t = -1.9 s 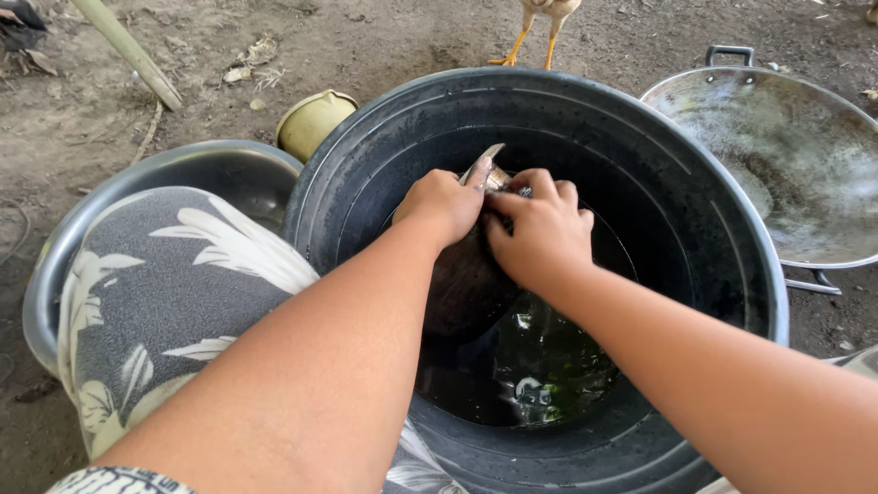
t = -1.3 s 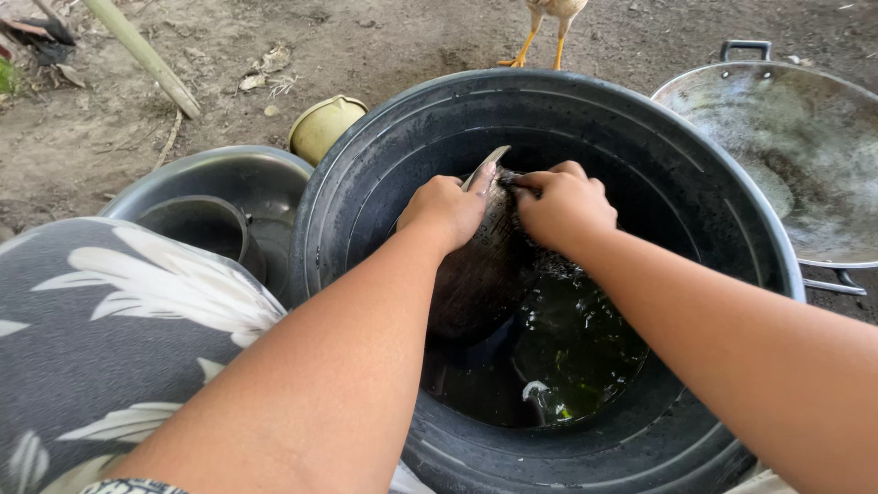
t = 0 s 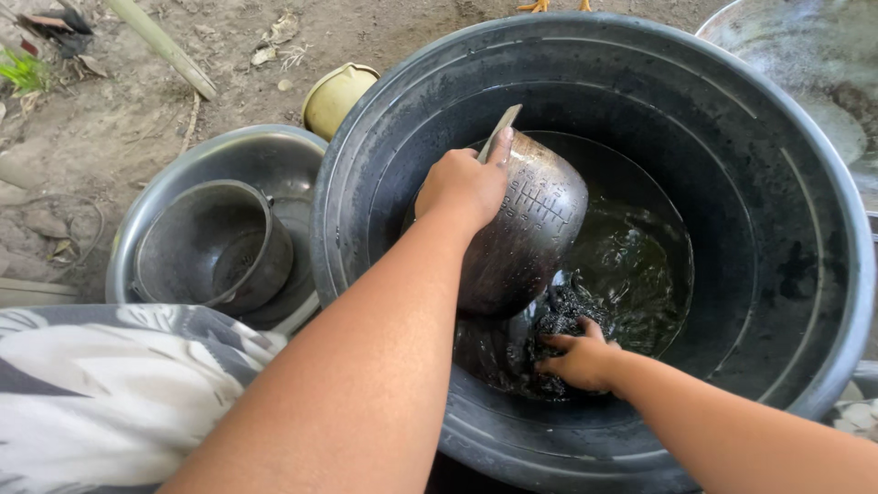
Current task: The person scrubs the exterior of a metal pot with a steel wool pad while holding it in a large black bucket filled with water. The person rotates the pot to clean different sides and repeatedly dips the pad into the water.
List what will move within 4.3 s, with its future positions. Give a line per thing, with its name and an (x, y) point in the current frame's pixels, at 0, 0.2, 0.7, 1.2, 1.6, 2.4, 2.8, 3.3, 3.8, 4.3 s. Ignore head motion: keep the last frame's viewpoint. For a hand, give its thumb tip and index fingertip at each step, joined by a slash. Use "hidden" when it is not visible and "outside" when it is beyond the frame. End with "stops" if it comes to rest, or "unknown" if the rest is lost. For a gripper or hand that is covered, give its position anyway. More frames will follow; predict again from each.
steel wool pad: (556, 327) (577, 321) (556, 342) (634, 214) (545, 144) (549, 123) (552, 110) (548, 134) (552, 107) (545, 153)
left hand: (508, 131)/(489, 169) (511, 132)/(492, 169) (508, 135)/(492, 178) (510, 128)/(495, 173) (511, 125)/(497, 167) (514, 125)/(505, 172) (510, 118)/(499, 162) (515, 124)/(506, 159) stops
right hand: (540, 366)/(547, 340) (585, 351)/(579, 326) (548, 360)/(559, 338) (638, 206)/(642, 199) (532, 167)/(569, 106) (531, 146)/(547, 120) (528, 111)/(546, 100) (527, 157)/(549, 128) (531, 112)/(555, 85) (522, 179)/(534, 126)

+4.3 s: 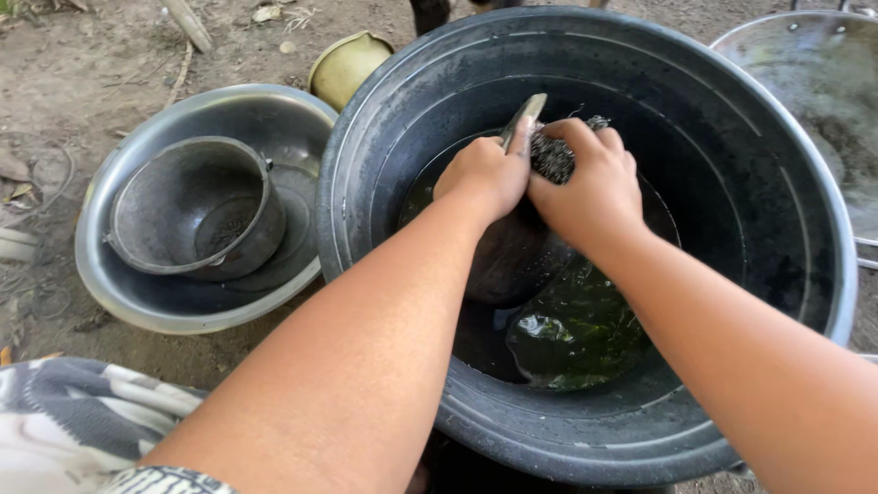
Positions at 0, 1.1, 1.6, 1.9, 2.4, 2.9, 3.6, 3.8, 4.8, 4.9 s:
metal pot with measuring marks: (514, 236) (525, 231) (536, 213) (534, 207) (511, 228) (509, 232) (526, 200) (508, 223) (527, 220) (532, 222)
steel wool pad: (556, 154) (553, 145) (567, 120) (559, 125) (545, 142) (558, 160) (523, 233) (552, 185) (591, 145) (601, 142)
left hand: (528, 117)/(513, 153) (525, 119)/(510, 155) (531, 122)/(512, 171) (521, 131)/(504, 175) (517, 114)/(502, 156) (525, 122)/(506, 160) (532, 115)/(504, 152) (531, 116)/(506, 154) (530, 122)/(508, 163) (531, 121)/(512, 162)
right hand: (530, 177)/(547, 127) (536, 170)/(552, 127) (549, 112)/(569, 104) (533, 111)/(552, 111) (522, 165)/(538, 128) (539, 172)/(567, 143) (506, 248)/(525, 218) (537, 190)/(566, 171) (592, 132)/(621, 135) (596, 124)/(618, 132)

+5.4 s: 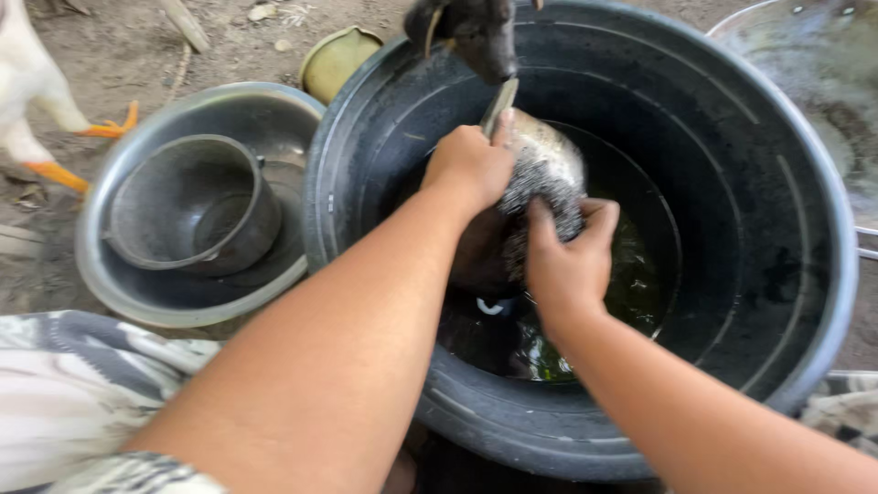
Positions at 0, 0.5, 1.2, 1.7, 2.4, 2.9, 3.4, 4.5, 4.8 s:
metal pot with measuring marks: (501, 213) (509, 214) (500, 214) (513, 207) (497, 212) (510, 201) (516, 193) (509, 203) (526, 190)
steel wool pad: (542, 196) (585, 153) (575, 173) (591, 156) (566, 192) (616, 259) (557, 293) (569, 120) (615, 104)
left hand: (509, 106)/(494, 150) (510, 115)/(495, 158) (499, 119)/(483, 161) (514, 116)/(495, 160) (512, 118)/(492, 161) (516, 103)/(492, 148) (510, 118)/(476, 129) (519, 104)/(502, 93) (482, 166)/(466, 172)
right hand: (531, 203)/(572, 205) (588, 139)/(611, 146) (573, 165)/(608, 161) (581, 132)/(594, 134) (562, 193)/(584, 178) (619, 274)/(642, 232) (557, 324)/(550, 288) (619, 88)/(564, 73) (665, 82)/(626, 64)

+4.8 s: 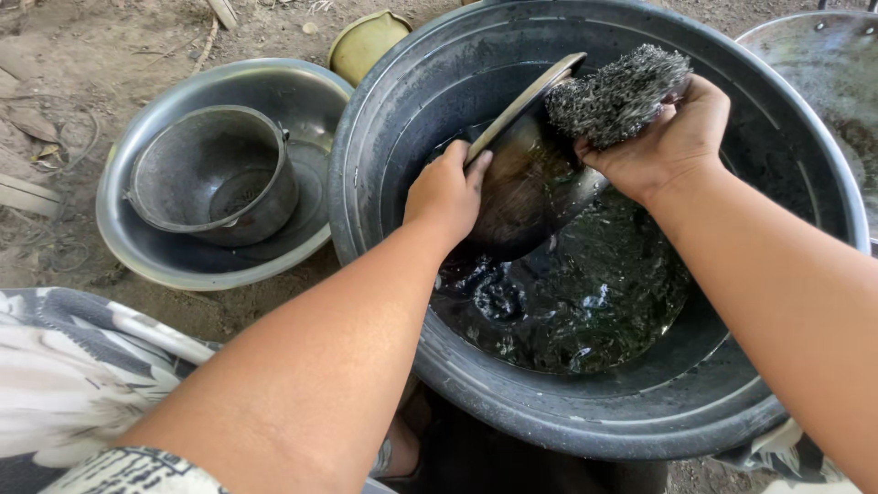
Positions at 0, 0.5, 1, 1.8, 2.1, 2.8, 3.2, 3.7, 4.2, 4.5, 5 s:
metal pot with measuring marks: (528, 178) (495, 179) (492, 197) (498, 194) (509, 196) (491, 203) (517, 191) (494, 201) (501, 198) (496, 203) (498, 196)
steel wool pad: (617, 96) (616, 116) (555, 160) (559, 149) (577, 162) (538, 152) (580, 142) (538, 160) (545, 138) (538, 149) (544, 132)
left hand: (487, 152)/(470, 159) (494, 101)/(461, 132) (525, 117)/(481, 159) (523, 105)/(491, 148) (530, 112)/(496, 158) (528, 107)/(500, 151) (525, 105)/(495, 153) (531, 101)/(502, 145) stops
right hand: (665, 77)/(629, 58) (630, 124)/(629, 80) (540, 154)/(555, 112) (558, 125)/(568, 122) (570, 124)/(575, 119) (535, 138)/(545, 129) (559, 106)/(562, 106) (525, 163)/(528, 150) (535, 137)/(539, 130) (534, 150)/(537, 141) (541, 141)/(549, 127)

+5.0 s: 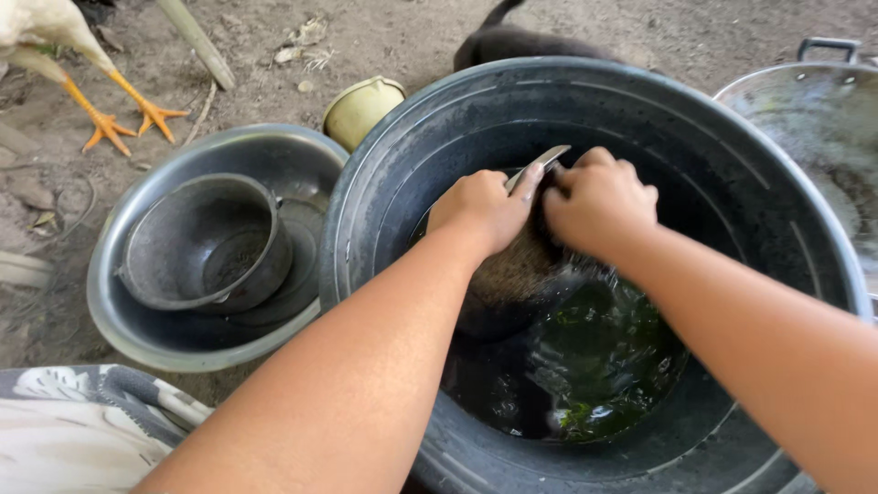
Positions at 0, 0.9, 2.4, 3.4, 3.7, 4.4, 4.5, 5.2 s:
metal pot with measuring marks: (510, 258) (533, 248) (504, 261) (508, 261) (523, 256) (527, 246) (518, 258) (514, 259)
steel wool pad: (554, 189) (650, 318) (535, 257) (557, 213) (591, 208) (610, 216) (587, 230) (568, 238)
left hand: (538, 170)/(512, 204) (541, 167)/(514, 204) (551, 167)/(509, 208) (549, 160)/(513, 194) (546, 166)/(514, 203) (547, 159)/(513, 193) stops
right hand: (552, 199)/(559, 184) (645, 287)/(651, 269) (513, 284)/(542, 225) (552, 246)/(571, 195) (600, 222)/(617, 190) (627, 213)/(637, 198) (598, 250)/(612, 220) (590, 250)/(600, 206)

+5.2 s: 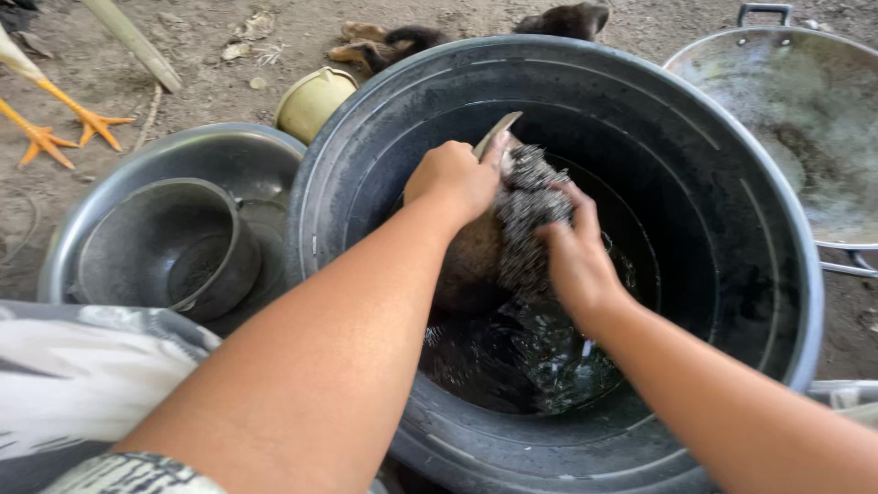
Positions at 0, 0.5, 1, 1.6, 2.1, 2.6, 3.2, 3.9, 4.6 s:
metal pot with measuring marks: (480, 236) (477, 226) (479, 226) (474, 232) (481, 241) (504, 227) (493, 216) (500, 225) (484, 215)
steel wool pad: (530, 213) (520, 232) (501, 253) (530, 235) (522, 173) (576, 169) (573, 177) (557, 160) (601, 243)
left hand: (505, 134)/(479, 174) (501, 131)/(485, 176) (502, 138)/(472, 171) (501, 138)/(478, 177) (503, 140)/(477, 176) (508, 135)/(483, 177) (503, 128)/(480, 172) (510, 128)/(479, 163) (470, 148)/(452, 137)
right hand: (550, 222)/(558, 179) (531, 247)/(543, 198) (530, 262)/(531, 210) (554, 248)/(563, 210) (531, 182)/(539, 151) (592, 155)/(570, 170) (591, 181)/(578, 190) (565, 138)/(571, 142) (607, 231)/(619, 208)

